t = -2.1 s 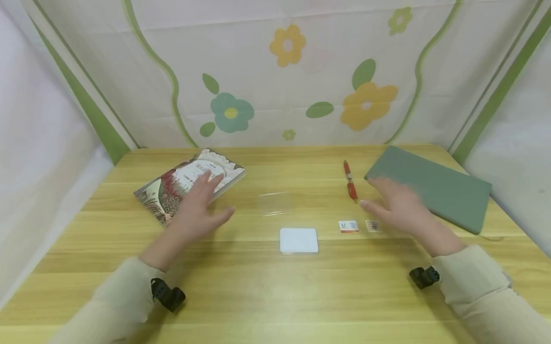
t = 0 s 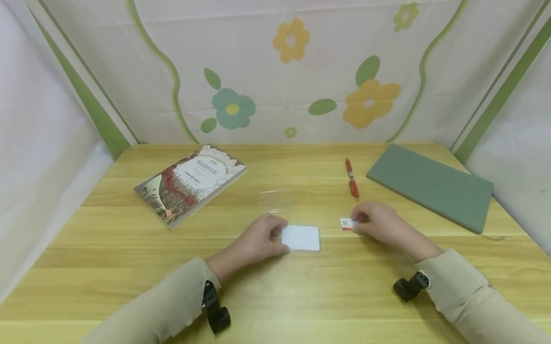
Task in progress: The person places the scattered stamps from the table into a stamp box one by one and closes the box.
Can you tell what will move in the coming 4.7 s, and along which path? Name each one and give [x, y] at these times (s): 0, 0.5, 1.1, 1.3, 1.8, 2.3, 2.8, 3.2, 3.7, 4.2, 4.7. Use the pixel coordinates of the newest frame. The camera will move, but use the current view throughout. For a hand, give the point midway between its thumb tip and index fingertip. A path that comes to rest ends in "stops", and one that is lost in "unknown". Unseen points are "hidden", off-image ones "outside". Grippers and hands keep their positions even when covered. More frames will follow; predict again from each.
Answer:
white stamp with red stripe: [350, 225] [349, 224] [350, 225] [349, 226] [346, 224] [337, 222] [319, 225] [308, 229] [298, 234] stops
right hand: [355, 226] [355, 226] [356, 224] [355, 224] [353, 221] [344, 220] [326, 222] [315, 226] [304, 232] [301, 231] [298, 232]

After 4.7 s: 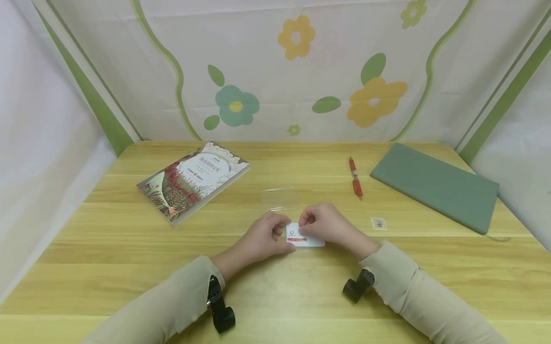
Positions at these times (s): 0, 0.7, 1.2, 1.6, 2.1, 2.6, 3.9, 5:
right hand: [301, 231] [301, 231] [306, 224] [317, 217] [334, 210] [356, 207] [384, 222] [384, 224]

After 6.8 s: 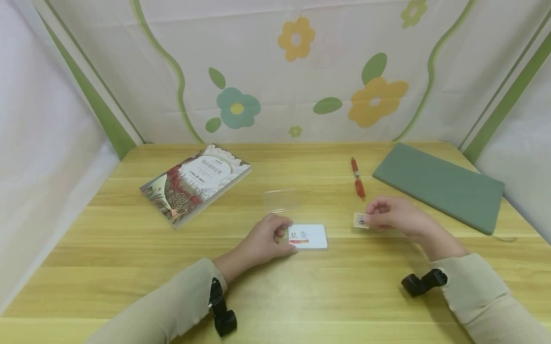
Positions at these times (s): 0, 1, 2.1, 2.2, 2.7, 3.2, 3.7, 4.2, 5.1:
small beige picture stamp: [362, 221] [330, 228] [318, 234] stops
left hand: [295, 240] [294, 240] [294, 239] [295, 239] [295, 239] [295, 239] [293, 234] [264, 196] [270, 200]
right hand: [368, 219] [334, 227] [320, 233] [320, 233] [319, 234] [320, 233] [322, 223] [312, 195] [293, 197]

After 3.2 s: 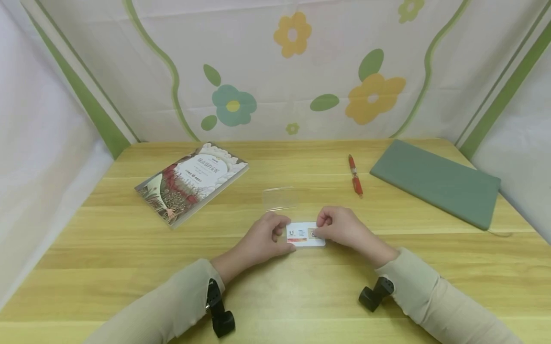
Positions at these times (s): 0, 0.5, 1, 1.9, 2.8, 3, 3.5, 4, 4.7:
clear plastic box lid: [278, 199] [278, 199] [278, 199] [278, 199] [280, 199] [282, 201] [291, 204] [300, 218] [305, 234]
left hand: [293, 238] [291, 233] [262, 195] [267, 199] [270, 200] [271, 201] [279, 204] [287, 221] [293, 235]
right hand: [318, 231] [320, 221] [310, 194] [291, 196] [289, 199] [293, 200] [301, 204] [311, 220] [317, 236]

